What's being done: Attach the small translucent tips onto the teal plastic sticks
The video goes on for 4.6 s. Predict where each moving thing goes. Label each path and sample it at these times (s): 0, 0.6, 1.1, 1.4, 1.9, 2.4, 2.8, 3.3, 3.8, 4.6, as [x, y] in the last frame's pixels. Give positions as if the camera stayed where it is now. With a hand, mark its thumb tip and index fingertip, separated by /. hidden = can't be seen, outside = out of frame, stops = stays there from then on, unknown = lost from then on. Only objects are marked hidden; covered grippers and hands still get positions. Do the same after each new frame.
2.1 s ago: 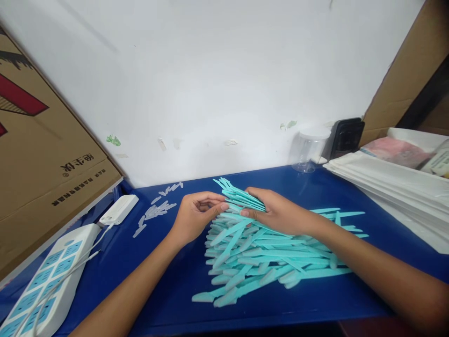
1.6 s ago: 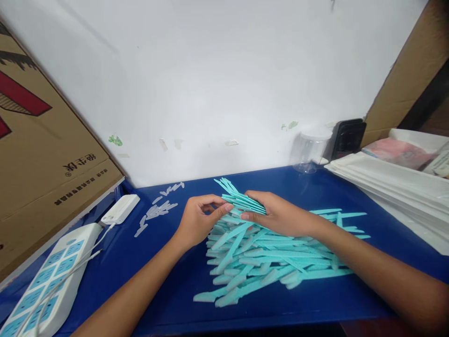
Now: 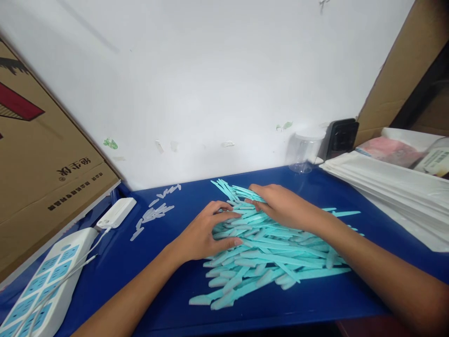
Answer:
bunch of teal plastic sticks: [250, 196] [256, 182] [255, 184] [254, 187] [252, 190] [251, 191] [251, 191] [250, 192] [251, 192] [249, 197]
small translucent tip: hidden hidden hidden hidden [157, 212] [179, 206] [209, 200] [218, 200] [220, 200] [227, 209]
left hand: [241, 245]/[245, 217] [233, 226]/[236, 205] [178, 193]/[171, 198] [175, 196]/[168, 200] [162, 217]/[158, 211] [183, 206]/[177, 207] [207, 199]/[208, 198] [215, 203]/[216, 197] [216, 206]/[218, 200] [222, 215]/[225, 213]
right hand: [254, 204]/[258, 205] [247, 190]/[257, 204] [246, 196]/[259, 204] [248, 192]/[257, 204] [247, 202]/[246, 198] [246, 203]/[249, 201] [243, 203]/[248, 200] [242, 203]/[248, 202] [242, 203]/[246, 201] [239, 212]/[233, 198]

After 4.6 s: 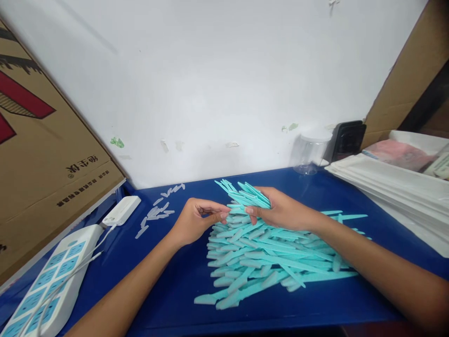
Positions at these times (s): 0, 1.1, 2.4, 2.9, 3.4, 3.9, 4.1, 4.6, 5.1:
small translucent tip: hidden [188, 203] [223, 208] [229, 215] hidden hidden hidden hidden hidden
small translucent tip: hidden [181, 223] [181, 223] [181, 223] [181, 223] [183, 226] [186, 223] [204, 208] [218, 205]
left hand: [228, 215]/[230, 213] [191, 205]/[185, 206] [220, 209]/[219, 208] [227, 217]/[225, 213] [202, 206]/[199, 207] [194, 226]/[189, 223] [197, 223]/[190, 223] [205, 204]/[206, 203] [214, 205]/[212, 203]
right hand: [245, 213]/[238, 199] [250, 203]/[246, 188] [247, 211]/[242, 195] [246, 220]/[243, 218] [245, 212]/[241, 206] [248, 204]/[245, 185] [248, 205]/[245, 185] [248, 203]/[243, 196] [246, 210]/[240, 198]

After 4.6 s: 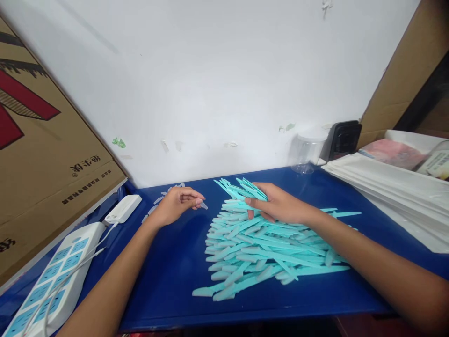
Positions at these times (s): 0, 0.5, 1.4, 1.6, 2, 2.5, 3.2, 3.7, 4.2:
bunch of teal plastic sticks: [252, 193] [250, 196] [249, 199] [249, 200] [248, 203] [248, 199] stops
small translucent tip: [203, 205] [215, 201] [218, 200] [224, 205] [226, 210] [228, 209] hidden hidden hidden
small translucent tip: hidden hidden hidden hidden [173, 211] [173, 211] [174, 211] [204, 201] [216, 200]
left hand: [203, 201]/[204, 201] [212, 202]/[210, 201] [217, 202]/[214, 198] [222, 207]/[219, 204] [225, 210]/[220, 209] [225, 212]/[221, 210] [175, 214]/[174, 209] [204, 203]/[202, 203] [212, 200]/[213, 196]
right hand: [244, 200]/[240, 194] [242, 207]/[238, 195] [242, 214]/[237, 208] [240, 216]/[234, 198] [239, 220]/[238, 193] [240, 210]/[251, 217] [242, 208]/[249, 212] [243, 209]/[245, 213] [242, 209]/[245, 214]

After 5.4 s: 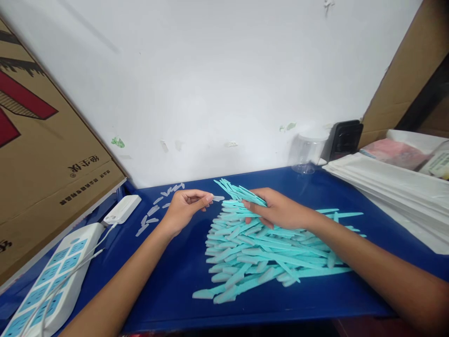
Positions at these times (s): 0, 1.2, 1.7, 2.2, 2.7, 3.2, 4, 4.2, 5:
small translucent tip: [218, 198] [226, 208] [226, 207] hidden hidden hidden hidden hidden hidden
small translucent tip: [167, 205] [167, 205] [167, 205] [167, 205] [168, 205] [179, 201] [196, 192] [206, 195] [221, 201]
left hand: [214, 198]/[213, 199] [225, 208]/[223, 212] [224, 207]/[223, 211] [174, 197]/[166, 201] [171, 206]/[167, 204] [181, 204]/[176, 203] [199, 194]/[203, 188] [206, 194]/[207, 188] [219, 202]/[219, 200]
right hand: [243, 207]/[246, 213] [241, 214]/[239, 199] [241, 209]/[239, 196] [242, 207]/[244, 186] [242, 206]/[244, 189] [243, 207]/[242, 207] [243, 205]/[246, 208] [243, 206]/[246, 209] [241, 207]/[243, 209]

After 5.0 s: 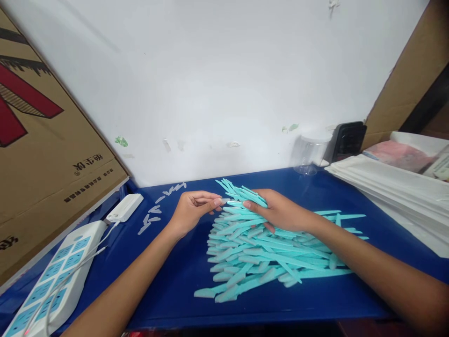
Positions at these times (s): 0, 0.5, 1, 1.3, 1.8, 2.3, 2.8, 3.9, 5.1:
small translucent tip: [224, 201] [228, 204] [231, 212] [233, 212] hidden hidden hidden hidden hidden
small translucent tip: hidden hidden hidden hidden hidden [153, 207] [193, 196] [228, 207] hidden
left hand: [221, 202]/[221, 200] [224, 206]/[223, 203] [229, 213]/[228, 210] [229, 214]/[228, 212] [188, 196]/[183, 198] [156, 215]/[155, 211] [194, 198]/[193, 197] [222, 212]/[223, 204] [168, 198]/[167, 194]
right hand: [244, 207]/[245, 209] [244, 206]/[248, 210] [241, 213]/[238, 209] [241, 214]/[239, 210] [245, 210]/[256, 212] [248, 207]/[257, 209] [247, 206]/[258, 208] [243, 216]/[256, 221] [244, 206]/[241, 191]

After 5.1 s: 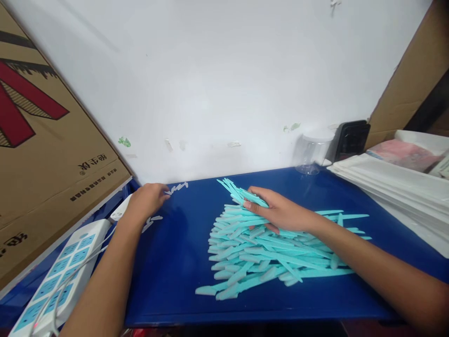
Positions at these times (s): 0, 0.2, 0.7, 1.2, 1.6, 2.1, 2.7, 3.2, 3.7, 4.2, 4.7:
small translucent tip: hidden hidden [164, 202] [172, 198] [185, 198] [214, 194] [222, 199] [222, 198] [232, 208] [233, 199] hidden
left hand: [170, 197]/[169, 193] [158, 203]/[156, 200] [170, 203]/[166, 203] [178, 203]/[177, 199] [190, 197]/[186, 197] [212, 194]/[210, 191] [219, 196]/[218, 199] [219, 195]/[217, 198] [229, 205]/[223, 211] [217, 196]/[214, 201] [215, 198]/[211, 202]
right hand: [245, 205]/[242, 190] [245, 205]/[243, 201] [246, 202]/[242, 189] [245, 201]/[242, 190] [246, 201]/[244, 187] [244, 205]/[240, 192] [245, 212]/[239, 195] [244, 210]/[238, 204] [241, 216]/[238, 197] [244, 208]/[242, 208] [246, 203]/[255, 210]

